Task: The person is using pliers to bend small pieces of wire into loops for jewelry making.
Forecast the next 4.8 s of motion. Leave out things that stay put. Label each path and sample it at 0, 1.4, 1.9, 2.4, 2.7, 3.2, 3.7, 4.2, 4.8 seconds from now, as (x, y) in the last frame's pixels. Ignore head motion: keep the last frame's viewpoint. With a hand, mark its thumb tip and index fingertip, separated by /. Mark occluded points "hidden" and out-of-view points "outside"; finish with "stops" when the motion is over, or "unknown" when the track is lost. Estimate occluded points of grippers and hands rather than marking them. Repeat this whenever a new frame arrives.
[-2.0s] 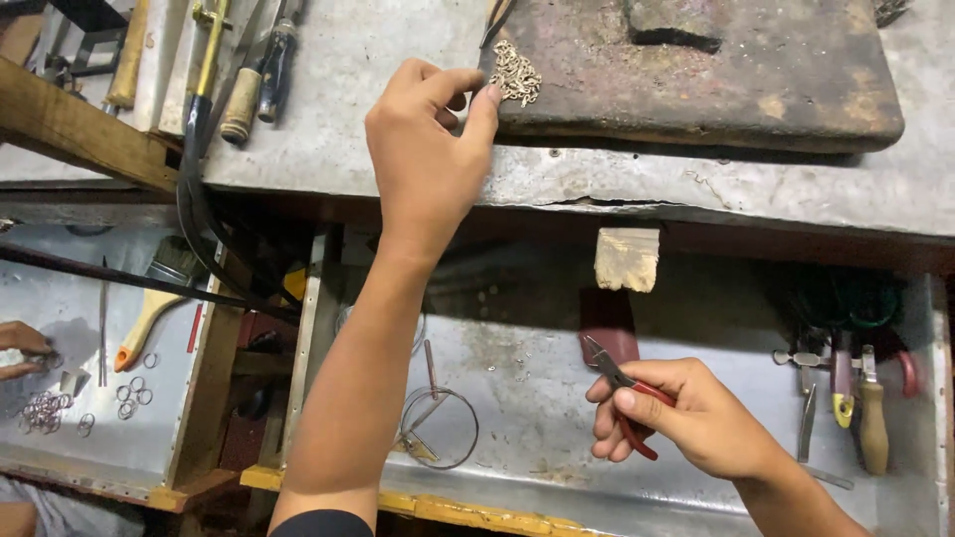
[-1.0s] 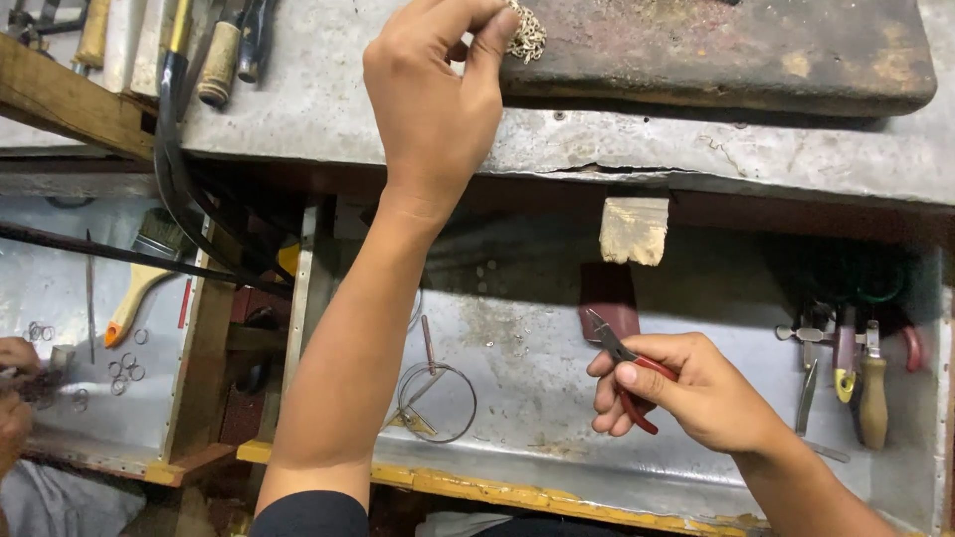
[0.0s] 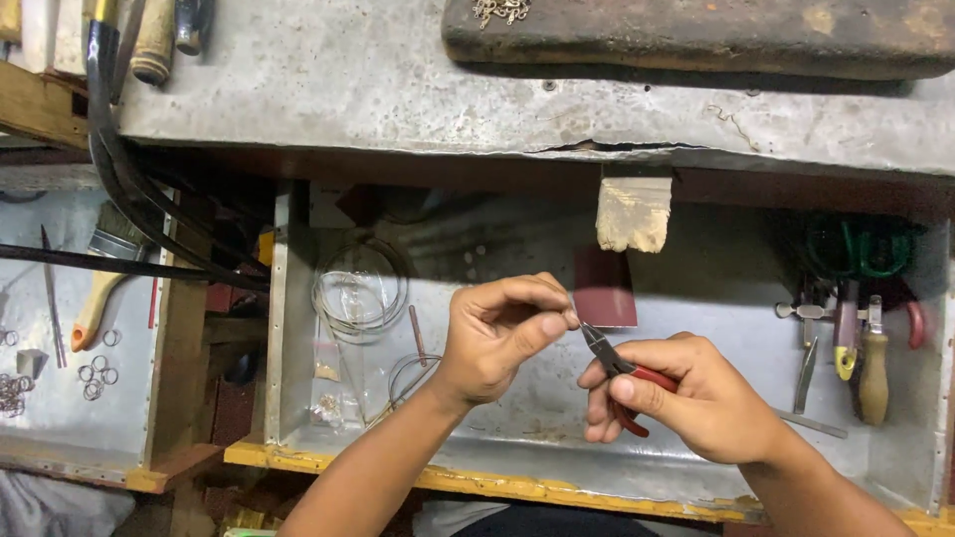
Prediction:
red-handled pliers: (619, 371) (620, 389) (617, 391) (612, 389) (608, 383) (612, 386) (610, 381) (613, 376) (638, 358)
small wire link: (577, 319) (570, 347) (567, 350) (561, 351) (563, 341) (562, 345) (560, 336) (563, 333) hidden
left hand: (564, 324)/(566, 308) (567, 350)/(569, 340) (563, 345)/(567, 344) (562, 336)/(563, 349) (558, 330)/(564, 332) (560, 334)/(565, 336) (552, 325)/(561, 333) (559, 317)/(565, 326) (488, 314)/(497, 322)
right hand: (611, 386)/(585, 389) (610, 405)/(584, 418) (607, 408)/(584, 421) (600, 400)/(610, 434) (603, 400)/(575, 402) (602, 404)/(579, 410) (594, 394)/(595, 420) (606, 392)/(579, 392) (629, 372)/(602, 371)

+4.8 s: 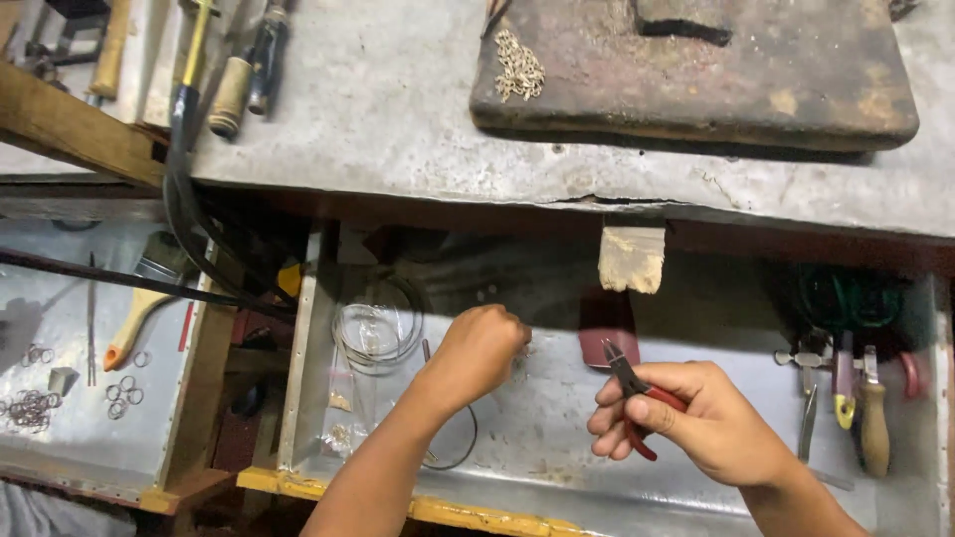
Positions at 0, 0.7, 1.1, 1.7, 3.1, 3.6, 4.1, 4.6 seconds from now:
red-handled pliers: (636, 391) (631, 395) (629, 399) (627, 395) (627, 389) (615, 400) (619, 404) (623, 403)
small wire link: hidden hidden hidden (574, 323) (591, 334) (575, 350) stops
left hand: (497, 348)/(504, 356) (504, 79)/(500, 93) (488, 171)/(503, 175) (558, 308)/(561, 302) (581, 333)/(580, 329) (566, 340)/(571, 345) (569, 347)/(572, 347) (575, 349)/(579, 347)
right hand: (627, 403)/(603, 403) (623, 405)/(598, 404) (621, 414)/(595, 412) (616, 404)/(595, 404) (617, 402)/(594, 399) (607, 413)/(585, 416) (608, 417)/(585, 422) (609, 414)/(607, 438)

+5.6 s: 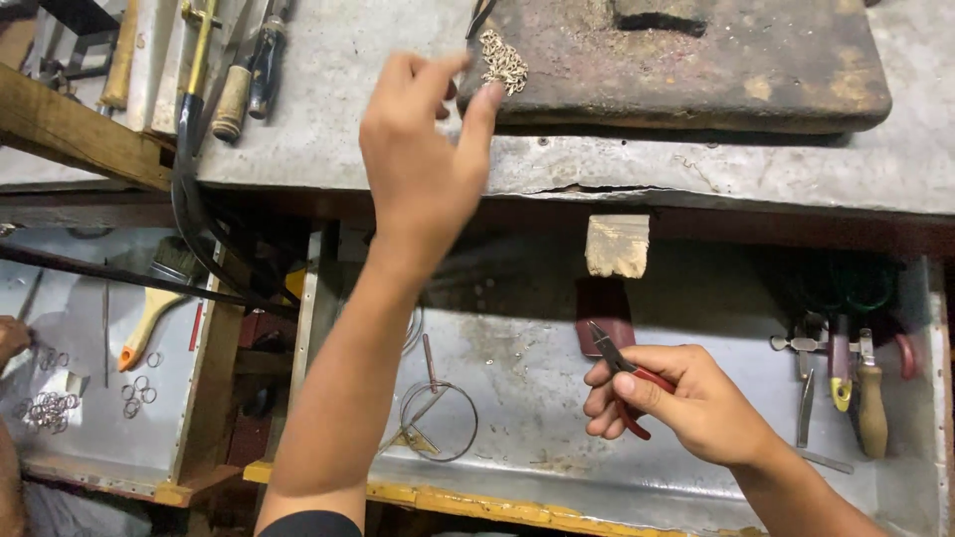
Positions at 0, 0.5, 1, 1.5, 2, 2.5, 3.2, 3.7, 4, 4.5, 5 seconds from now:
red-handled pliers: (622, 370) (629, 368) (608, 377) (600, 381) (600, 383) (597, 395) stops
small wire link: hidden hidden (563, 330) (557, 334) (556, 338) (553, 353) stops
left hand: (495, 91)/(483, 76) (489, 44)/(494, 55) (561, 337)/(552, 328) (554, 336)/(553, 300) (549, 334)/(549, 292) (553, 346)/(553, 349) (550, 335)/(551, 344) (548, 342)/(551, 343) (550, 344)/(553, 346) (549, 333)/(552, 347) (542, 339)/(549, 344)
right hand: (616, 380)/(591, 383) (621, 379)/(595, 382) (600, 390)/(577, 395) (588, 391)/(569, 397) (589, 394)/(568, 405) (590, 408)/(569, 422) (579, 401)/(590, 432) (590, 407)/(564, 410) (589, 408)/(569, 419) (580, 403)/(582, 430) (589, 408)/(559, 398)

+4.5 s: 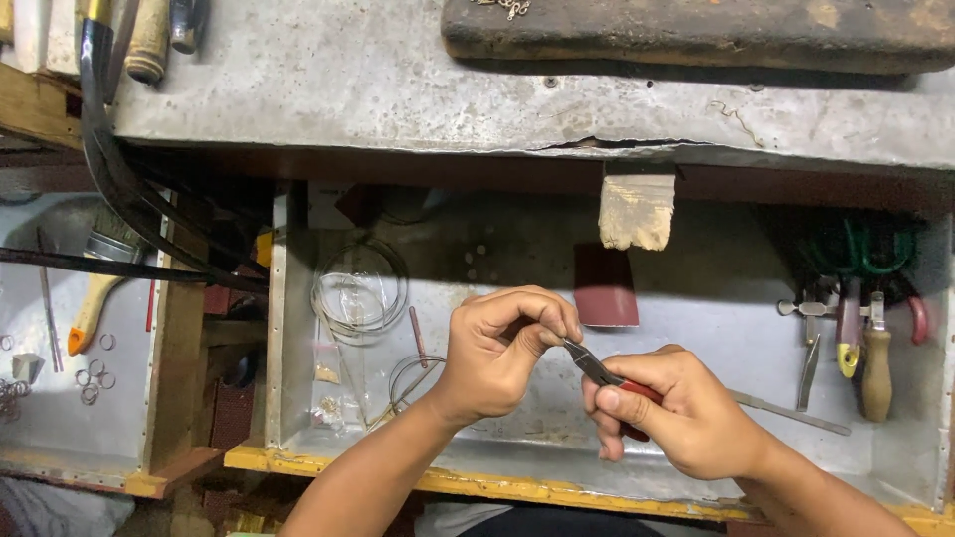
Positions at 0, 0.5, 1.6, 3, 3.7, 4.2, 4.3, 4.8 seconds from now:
red-handled pliers: (613, 383) (615, 382) (615, 385) (639, 359) (628, 370) stops
small wire link: hidden hidden hidden hidden (581, 308) (582, 331) stops
left hand: (561, 320)/(564, 336) (554, 329)/(561, 333) (561, 324)/(565, 336) outside (569, 307)/(573, 303) (576, 316)/(576, 331) stops
right hand: (596, 397)/(595, 424) (605, 402)/(568, 387) (598, 399)/(601, 427) (632, 374)/(599, 371) (620, 388)/(589, 387) (613, 394)/(585, 394) stops

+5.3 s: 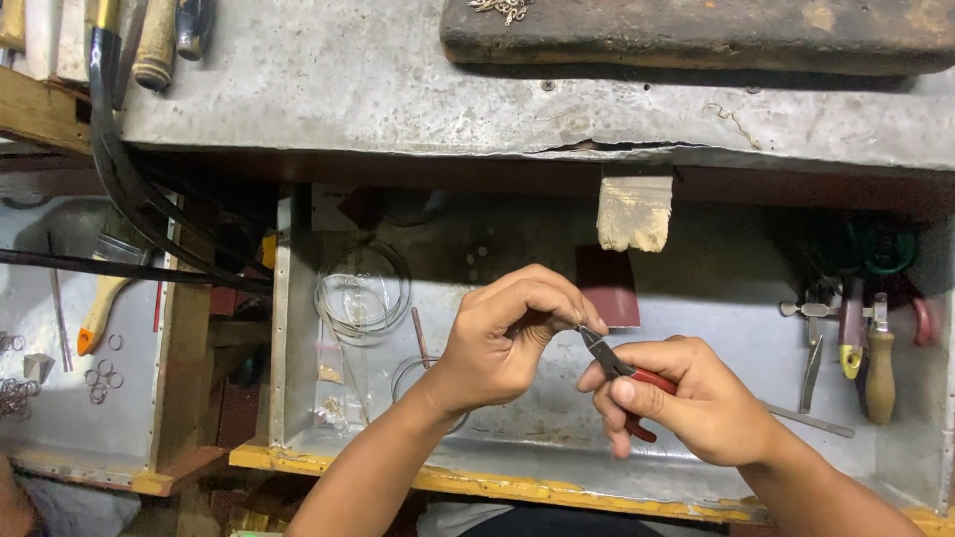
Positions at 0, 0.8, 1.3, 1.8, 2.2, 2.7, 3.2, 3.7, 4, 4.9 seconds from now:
red-handled pliers: (622, 374) (621, 386) (621, 384) (620, 384) (618, 387) (663, 349) (655, 353) (657, 357) (639, 373) (611, 381)
left hand: (571, 313)/(575, 324) (571, 319)/(569, 336) (575, 325)/(575, 337) (569, 313)/(568, 335) (568, 319)/(568, 341) (477, 321)/(510, 319) (473, 22)/(470, 19) outside (531, 239)/(543, 245) (564, 330)/(572, 330)
right hand: (611, 388)/(581, 391) (604, 400)/(606, 428) (610, 401)/(586, 408) (606, 400)/(594, 415) (608, 403)/(590, 413) (657, 362)/(621, 358) (649, 365)/(614, 362) (651, 371)/(615, 367) (630, 389)/(597, 382) (604, 395)/(576, 400)

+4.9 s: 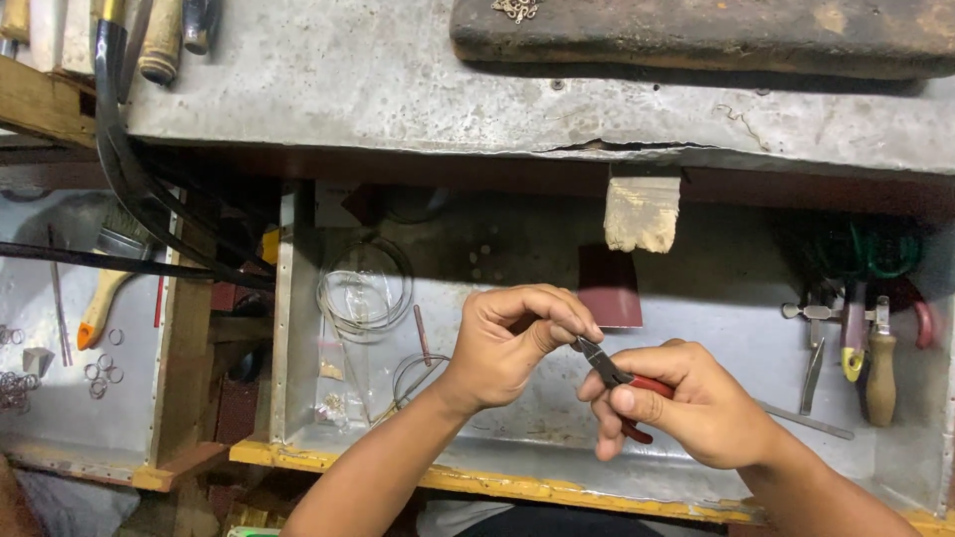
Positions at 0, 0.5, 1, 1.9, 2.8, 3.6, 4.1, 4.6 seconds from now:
red-handled pliers: (618, 382) (621, 383) (615, 383) (641, 360) (642, 363) (622, 391) stops
left hand: (573, 330)/(580, 330) (576, 331)/(580, 337) (569, 331)/(576, 337) (530, 313)/(533, 312) outside (574, 341)/(574, 340) stops
right hand: (611, 396)/(582, 400) (610, 400)/(604, 423) (607, 402)/(575, 398) (634, 371)/(604, 374) (633, 375)/(605, 380) (612, 408)/(584, 410) (612, 406)/(583, 416) (602, 407)/(616, 438)

